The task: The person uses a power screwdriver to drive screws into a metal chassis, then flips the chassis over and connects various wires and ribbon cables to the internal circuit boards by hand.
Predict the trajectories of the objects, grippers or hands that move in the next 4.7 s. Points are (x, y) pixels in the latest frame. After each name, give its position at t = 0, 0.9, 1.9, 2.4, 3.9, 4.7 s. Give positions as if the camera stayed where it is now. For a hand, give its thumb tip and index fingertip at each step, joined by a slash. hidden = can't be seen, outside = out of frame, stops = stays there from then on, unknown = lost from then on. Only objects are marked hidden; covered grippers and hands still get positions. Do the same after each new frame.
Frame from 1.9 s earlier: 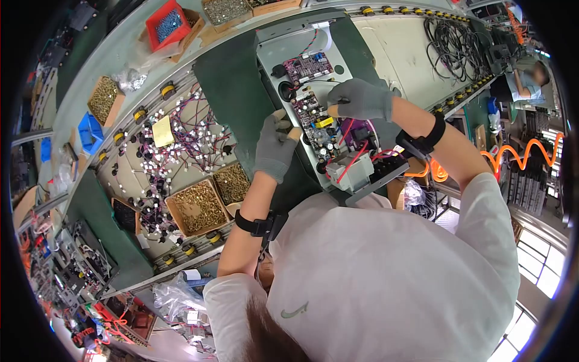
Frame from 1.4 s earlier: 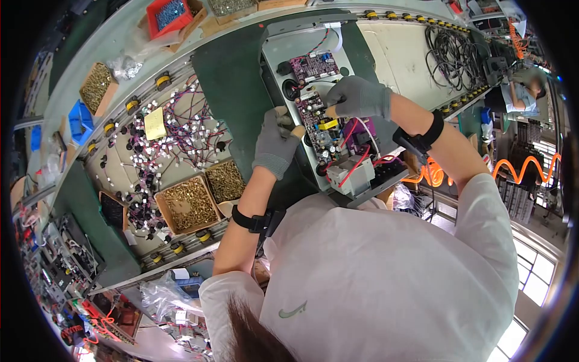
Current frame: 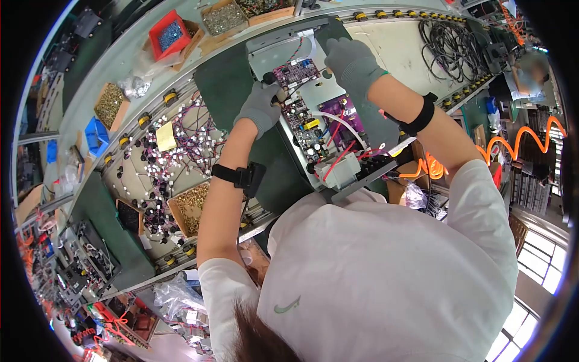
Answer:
thin black wire with white connector: (303, 82) (297, 83) (296, 85) (283, 91) (283, 95) (296, 83)
left hand: (275, 106)/(280, 91) (280, 104)/(276, 94) (276, 96)/(275, 88) (276, 94)/(271, 87) (277, 104)/(277, 93) (290, 93)/(288, 82)
right hand: (340, 68)/(332, 62) (308, 66)/(312, 61) (313, 74)/(313, 66) (305, 89)/(289, 86) (297, 89)/(285, 84) (312, 83)/(295, 71)

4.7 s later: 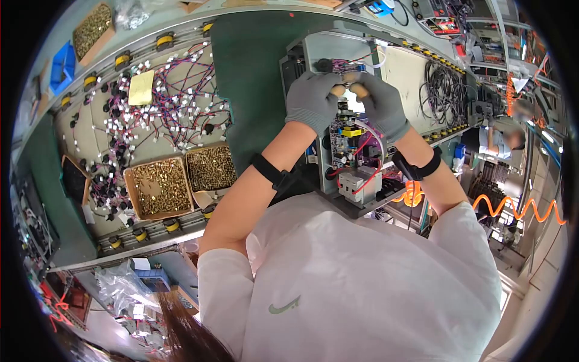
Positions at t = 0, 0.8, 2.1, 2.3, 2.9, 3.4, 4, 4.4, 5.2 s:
left hand: (335, 92)/(339, 80) (339, 99)/(335, 80) (337, 96)/(336, 85) (335, 96)/(334, 87) (336, 94)/(335, 85) (339, 95)/(338, 83) (338, 92)/(340, 83) (339, 95)/(337, 78) (352, 85)/(338, 78)
right hand: (362, 92)/(353, 73) (355, 90)/(353, 82) (360, 91)/(355, 81) (361, 91)/(354, 82) (360, 89)/(357, 82) (364, 87)/(358, 79) (362, 99)/(355, 84) (362, 107)/(354, 91) (398, 129)/(396, 109)

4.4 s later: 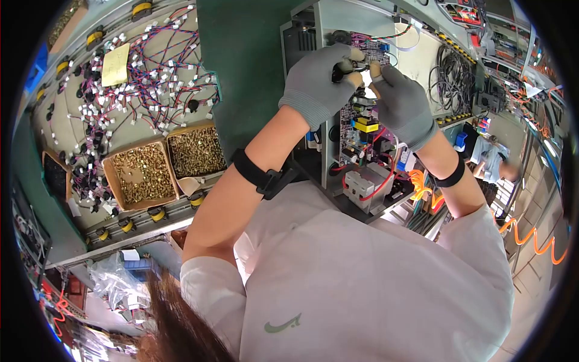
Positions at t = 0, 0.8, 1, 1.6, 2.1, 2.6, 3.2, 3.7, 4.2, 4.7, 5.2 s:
metal chassis with circuit boards: (355, 112) (355, 112) (355, 112) (356, 103) (392, 100) (394, 107) (393, 105) (394, 102) (393, 103) (383, 108) (370, 104)
left hand: (356, 79)/(356, 57) (374, 69)/(356, 57) (369, 65)/(349, 49) (326, 126)/(324, 114) (374, 131)/(387, 115) (397, 103)/(406, 87) (408, 98)/(403, 84) (405, 92)/(406, 81) (407, 87)/(401, 79) (368, 70)/(363, 59) (345, 59)/(344, 50)
right hand: (382, 96)/(374, 76) (421, 131)/(422, 108) (421, 155)/(424, 134) (375, 206)/(379, 201) (450, 162)/(437, 177) (453, 163)/(440, 179) (451, 162)/(439, 174) (451, 161)/(441, 158) (451, 171)/(436, 181) (397, 201)/(397, 204) (364, 200)/(375, 209)

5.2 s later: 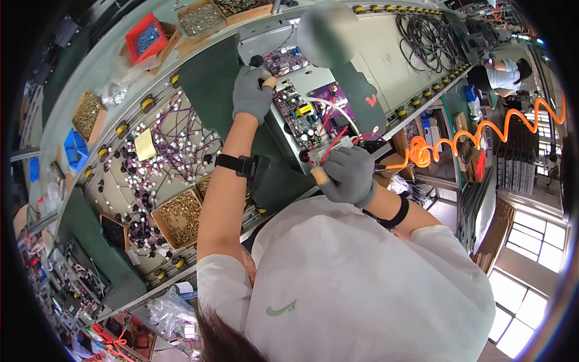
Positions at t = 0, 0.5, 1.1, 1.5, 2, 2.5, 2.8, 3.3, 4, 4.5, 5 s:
twisted purple wire with white connectors: hidden hidden (182, 173) (173, 173) (180, 174) (217, 138) (206, 139) (207, 147) (271, 146) (217, 130) (217, 151)
left hand: (272, 80)/(268, 76) (209, 140)/(205, 134) (188, 177)/(182, 180) (176, 179)/(178, 185) (180, 173)/(178, 164) (213, 162)/(209, 163) (196, 159)/(191, 158) (203, 147)/(208, 142) (264, 140)/(267, 128) (233, 144)/(245, 155) (225, 155)/(236, 161)
right hand: (319, 169)/(335, 174) (336, 169)/(350, 171) (331, 168)/(339, 167) (334, 168)/(340, 165) (335, 168)/(337, 163) (335, 170)/(343, 168) (340, 121)/(338, 110) (312, 113)/(303, 90) (294, 132)/(268, 130) (304, 68)/(302, 68) (300, 86)/(296, 83)

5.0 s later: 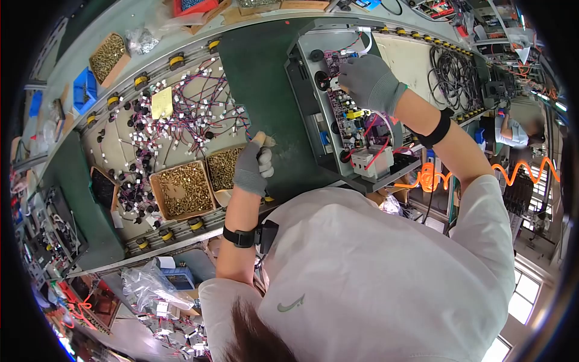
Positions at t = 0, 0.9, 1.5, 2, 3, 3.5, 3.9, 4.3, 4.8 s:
left hand: (259, 133)/(269, 142) (248, 139)/(254, 147) (248, 141)/(253, 147) (245, 144)/(256, 149) (253, 145)/(259, 151) (256, 143)/(264, 149) (254, 133)/(260, 140) (257, 135)/(266, 142) (255, 146)/(264, 152)
right hand: (352, 88)/(350, 84) (347, 85)/(350, 83) (346, 79)/(347, 75) (373, 79)/(372, 73) (363, 70)/(358, 61) (365, 78)/(362, 75) (365, 84)/(361, 76) (372, 73)/(371, 70) (351, 65)/(365, 45)

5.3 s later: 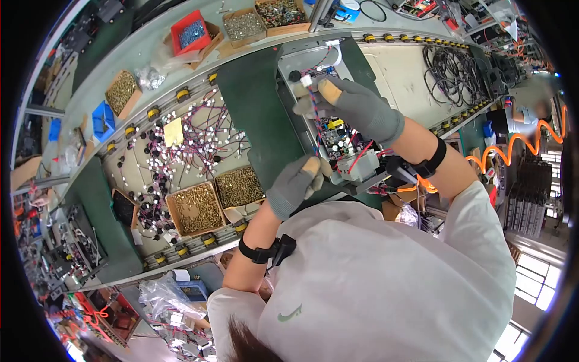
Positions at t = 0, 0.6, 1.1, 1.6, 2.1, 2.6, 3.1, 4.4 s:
twisted purple wire with white connectors: (318, 119) (320, 148) (364, 87) (357, 85) (344, 70) (351, 93) (349, 110) (348, 115)
left hand: (313, 160)/(324, 171) (314, 148)/(308, 139) (315, 153)/(308, 142) (315, 154)/(308, 141) (319, 149)/(307, 142) (320, 154)/(318, 148) (324, 155)/(317, 148) (319, 155)/(312, 146)
right hand: (320, 93)/(307, 96) (339, 148)/(328, 140) (335, 97)/(329, 93) (331, 98)/(326, 94) (326, 94)/(326, 79) (390, 101)/(379, 96) (378, 134)/(371, 126) (378, 136)/(371, 130)

